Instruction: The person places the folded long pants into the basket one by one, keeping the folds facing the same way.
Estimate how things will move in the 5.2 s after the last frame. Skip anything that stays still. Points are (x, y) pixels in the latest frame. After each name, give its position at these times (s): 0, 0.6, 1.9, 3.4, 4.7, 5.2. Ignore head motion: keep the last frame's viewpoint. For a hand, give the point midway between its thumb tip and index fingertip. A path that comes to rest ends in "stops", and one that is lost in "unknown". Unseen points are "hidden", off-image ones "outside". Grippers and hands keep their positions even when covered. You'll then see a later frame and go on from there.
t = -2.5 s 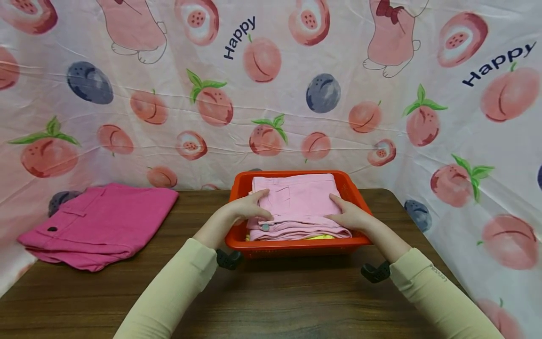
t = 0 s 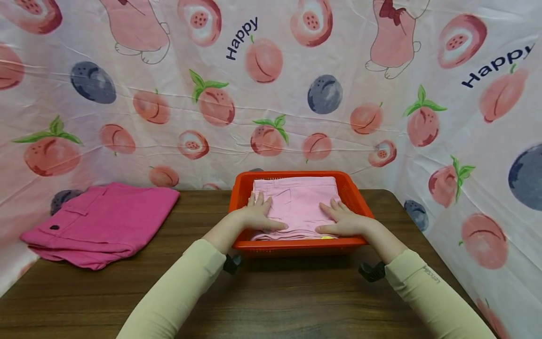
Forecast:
left hand: (268, 210) (268, 209) (267, 188) (273, 196) (272, 198) (269, 206)
right hand: (309, 215) (310, 214) (315, 188) (299, 195) unknown

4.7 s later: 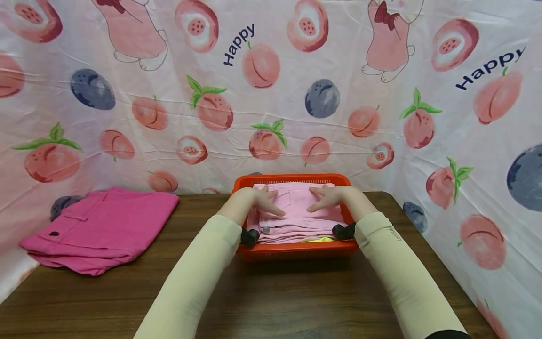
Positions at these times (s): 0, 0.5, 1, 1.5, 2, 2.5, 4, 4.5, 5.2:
left hand: (271, 202) (268, 210) (267, 223) (267, 227) (268, 229) (268, 232) (268, 230) (267, 229) (260, 228)

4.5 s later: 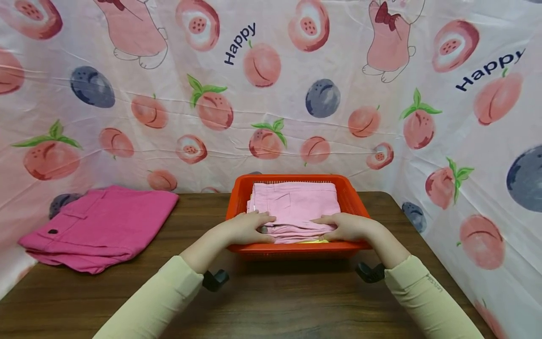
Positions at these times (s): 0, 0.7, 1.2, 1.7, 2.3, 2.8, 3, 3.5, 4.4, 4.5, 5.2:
left hand: (267, 229) (260, 228) (254, 223) (240, 214) (199, 206) (161, 199) (144, 197) (108, 199) (80, 209) (76, 209) (63, 218)
right hand: (306, 230) (301, 226) (299, 220) (293, 210) (282, 204) (274, 200) (268, 197) (247, 198) (212, 208) (207, 209) (181, 214)

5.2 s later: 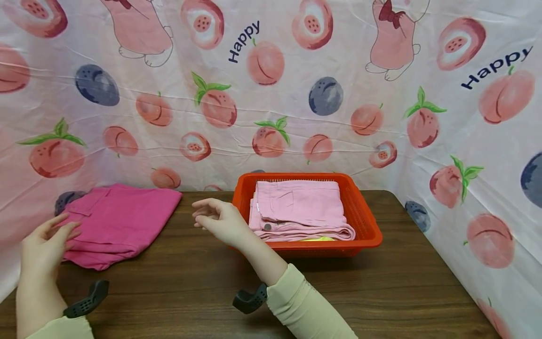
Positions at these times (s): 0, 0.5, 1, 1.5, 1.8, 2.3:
left hand: (69, 215) (53, 221) (64, 225) (75, 228) (78, 231) (78, 235)
right hand: (186, 212) (170, 216) (159, 223) (150, 233) (147, 235) (142, 241)

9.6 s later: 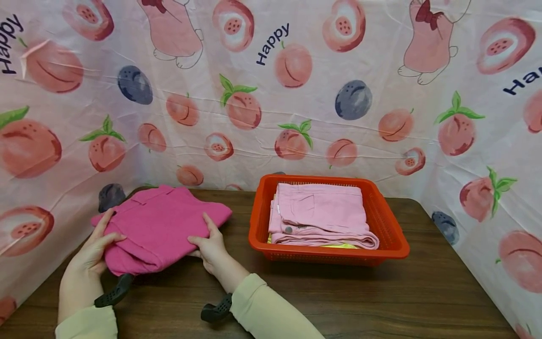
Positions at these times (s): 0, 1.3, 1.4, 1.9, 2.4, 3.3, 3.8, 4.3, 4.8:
folded hot pink pants: (159, 225) (156, 212) (156, 212) (158, 209) (163, 202) (185, 194) (203, 190) (222, 184) (240, 182)
left hand: (113, 219) (107, 200) (108, 200) (106, 194) (109, 187) (133, 179) (152, 174) (167, 170) (184, 167)
right hand: (187, 223) (185, 210) (185, 209) (189, 206) (196, 199) (220, 190) (238, 185) (255, 180) (273, 178)

